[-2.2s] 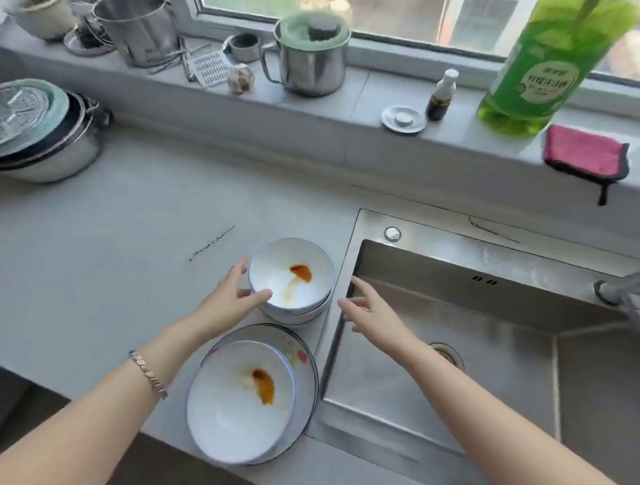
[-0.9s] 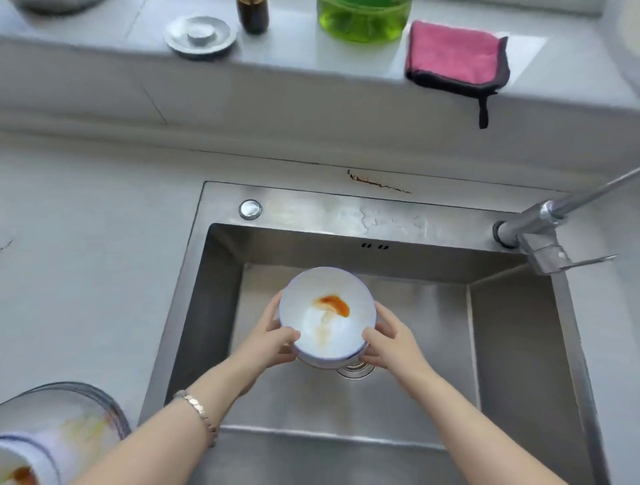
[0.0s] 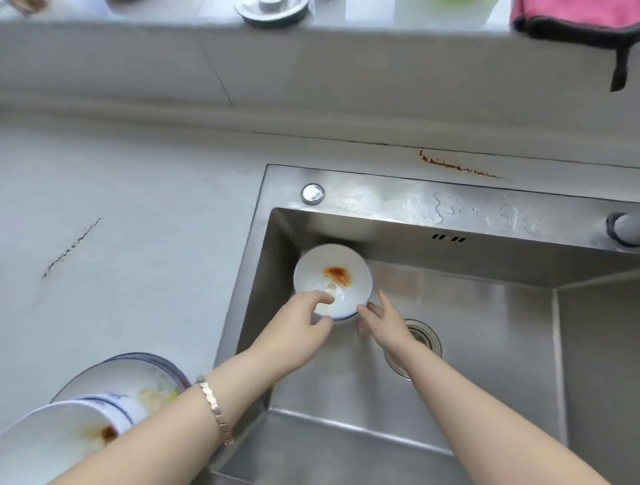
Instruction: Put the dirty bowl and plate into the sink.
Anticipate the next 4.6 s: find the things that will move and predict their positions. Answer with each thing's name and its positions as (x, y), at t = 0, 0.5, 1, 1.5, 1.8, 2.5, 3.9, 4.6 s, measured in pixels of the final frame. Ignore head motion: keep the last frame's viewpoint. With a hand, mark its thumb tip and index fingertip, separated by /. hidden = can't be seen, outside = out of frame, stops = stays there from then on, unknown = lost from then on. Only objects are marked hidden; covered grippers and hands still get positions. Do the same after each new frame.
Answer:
white bowl with blue rim: (349, 327) (332, 313) stops
white bowl with blue rim: (62, 442) (62, 442) outside (319, 476) (473, 374) (414, 298) stops
floral plate: (135, 385) (135, 385) (135, 385) (135, 385) (135, 385) (135, 385) (71, 479) outside
floral plate: (160, 362) (160, 362) (160, 362) (160, 362) (160, 362) (160, 362) hidden (307, 428)
left hand: (327, 310)/(334, 288) outside/(1, 385) outside/(9, 464) (233, 456)/(247, 418) (346, 358)/(344, 362) (336, 341)/(340, 340) outside outside/(18, 470)
right hand: (356, 309)/(374, 290) (129, 426)/(157, 380) outside/(108, 420) outside/(379, 437) (518, 423)/(520, 375) (432, 331)/(435, 320) (186, 425)/(176, 400) (353, 472)/(338, 432)

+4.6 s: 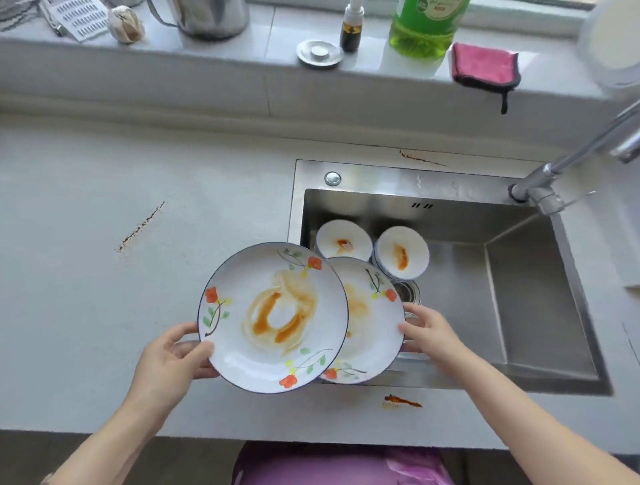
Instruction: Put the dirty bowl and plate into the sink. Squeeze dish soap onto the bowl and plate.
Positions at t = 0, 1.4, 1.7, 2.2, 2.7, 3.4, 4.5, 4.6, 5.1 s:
floral plate: (273, 317) (452, 306) (475, 313) (510, 317) (515, 311) (526, 306) stops
floral plate: (360, 320) (473, 270) (469, 260) stops
green dish soap pump bottle: (428, 25) (428, 25) (428, 25) (428, 25) (428, 25) (428, 25) (448, 0) (452, 21) (522, 303)
left hand: (212, 346)/(214, 329) (404, 310)/(405, 298) (424, 314)/(432, 308) (450, 325)/(453, 318) (445, 319)/(433, 308) (366, 114)/(363, 120) (349, 55)/(353, 62) (359, 67)/(365, 69) (605, 289)/(578, 212)
right hand: (399, 327)/(386, 308) (493, 301)/(491, 291) (510, 310)/(500, 299) (536, 304)/(525, 292) (521, 302)/(508, 294) (459, 147)/(444, 148) outside outside (570, 309)/(584, 239)

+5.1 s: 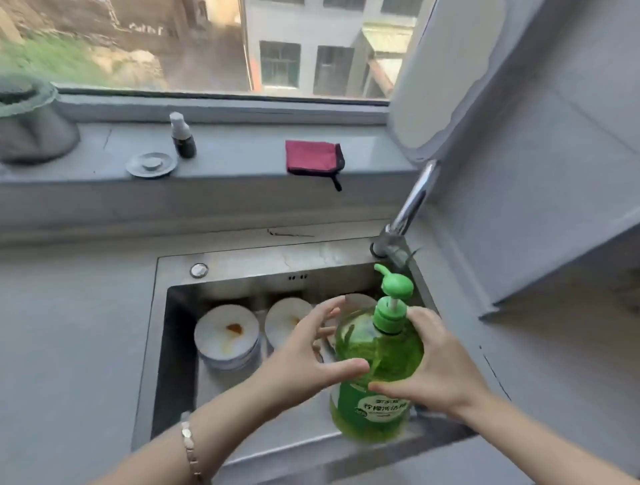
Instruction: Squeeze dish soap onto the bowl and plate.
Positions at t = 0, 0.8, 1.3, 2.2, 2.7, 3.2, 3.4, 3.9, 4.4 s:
green dish soap pump bottle: (376, 370) (459, 387) (466, 425) (475, 434) (450, 359) (403, 358) (400, 356) (446, 340) (436, 366)
left hand: (378, 373)/(355, 297) (455, 377)/(426, 334) (460, 404)/(428, 375) (479, 398)/(445, 379) (447, 345)/(418, 313) (415, 351)/(382, 321) (420, 377)/(385, 341) (440, 324)/(408, 302) (430, 347)/(403, 326)
right hand: (368, 393)/(381, 312) (444, 386)/(438, 299) (434, 340)/(417, 326) (451, 349)/(442, 345) (430, 283)/(420, 274) (400, 301)/(395, 289) (409, 330)/(404, 324) (416, 266)/(412, 253) (410, 289)/(409, 280)

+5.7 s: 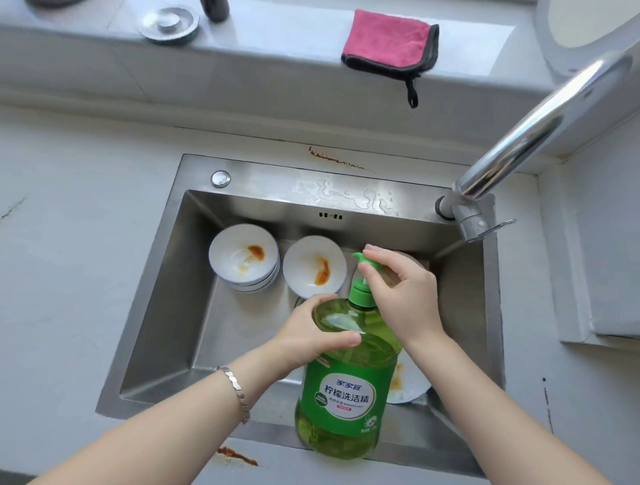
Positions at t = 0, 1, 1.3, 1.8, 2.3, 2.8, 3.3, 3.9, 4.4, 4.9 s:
white bowl with blue rim: (243, 253) (243, 253) (243, 253) (243, 253) (243, 253) (243, 253) (240, 254) (237, 281) (277, 347) (307, 359)
green dish soap pump bottle: (349, 372) (324, 364) (265, 360) (228, 352) (230, 353) (312, 331) (360, 324) (340, 334) (363, 336) (361, 334)
left hand: (362, 343)/(345, 298) (344, 336)/(335, 308) (275, 330)/(276, 294) (246, 317)/(239, 292) (240, 328)/(247, 289) (328, 384)/(310, 288) (232, 275)/(225, 281) (203, 298)/(213, 279) (251, 347)/(261, 331) (289, 289)/(277, 288)
right hand: (361, 266)/(361, 250) (339, 265)/(336, 250) (279, 254)/(281, 240) (241, 252)/(244, 240) (245, 250)/(245, 237) (306, 309)/(329, 304) (367, 316)/(384, 307) (360, 331)/(379, 323) (380, 328)/(408, 327) (380, 332)/(403, 328)

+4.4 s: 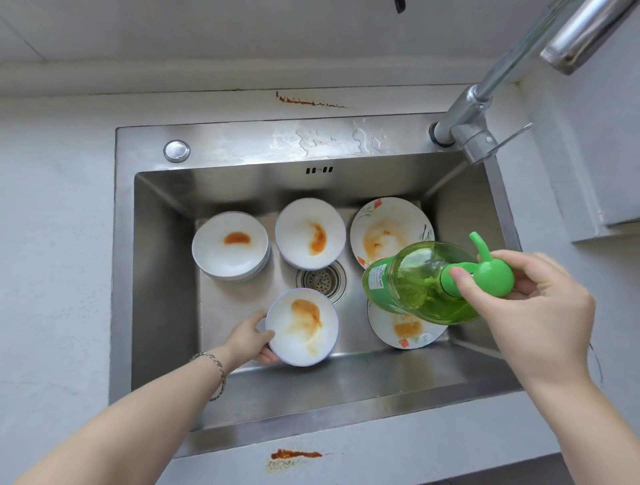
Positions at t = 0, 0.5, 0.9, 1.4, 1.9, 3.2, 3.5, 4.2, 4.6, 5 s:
white bowl with blue rim: (302, 326) (340, 334) stops
white bowl with blue rim: (231, 244) (231, 244) (231, 244) (231, 244) (231, 244) (243, 261) (290, 323) (292, 327) (290, 323) (290, 323)
white bowl with blue rim: (310, 233) (316, 230) (317, 229) (246, 315) (239, 334) stops
green dish soap pump bottle: (428, 282) (427, 280) (422, 281) (432, 290) (391, 293) (396, 288) (418, 295) (436, 323) (456, 328) (471, 316)
left hand: (269, 334)/(272, 315) (293, 262)/(277, 266) (286, 252)/(287, 243) (210, 332)/(211, 323) (211, 348)/(212, 341) (211, 279)/(207, 260) (252, 330)/(257, 313) (265, 333)/(260, 321) (331, 326)/(299, 257) (461, 370)/(387, 233)
right hand: (444, 268)/(483, 257) (450, 272)/(479, 259) (435, 275)/(469, 266) (444, 279)/(474, 266) (405, 283)/(436, 266) (414, 278)/(452, 267) (441, 282)/(472, 272) (448, 312)/(483, 295) (492, 306)/(519, 287) (561, 269)/(581, 186)

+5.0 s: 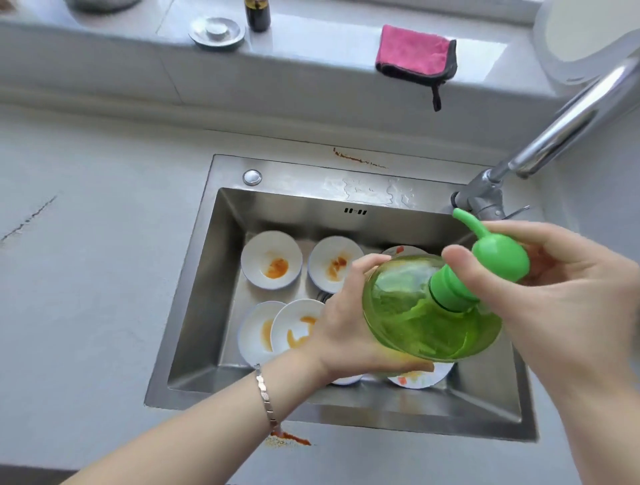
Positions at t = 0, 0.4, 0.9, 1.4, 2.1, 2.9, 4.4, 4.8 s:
green dish soap pump bottle: (430, 306) (379, 413) (363, 448) (360, 436) (374, 338) (370, 332) (267, 329) (271, 321)
left hand: (428, 360)/(392, 257) (400, 417)/(364, 341) (376, 455)/(346, 364) (371, 440)/(343, 361) (388, 325)/(373, 274) (380, 322)/(366, 277) (279, 318)/(281, 264) (284, 325)/(285, 258)
right hand: (451, 261)/(470, 230) (363, 269)/(355, 265) (353, 315)/(344, 313) (347, 320)/(341, 316) (387, 233)/(381, 229) (376, 241)/(371, 237) (288, 235)/(288, 230) (299, 221)/(295, 211)

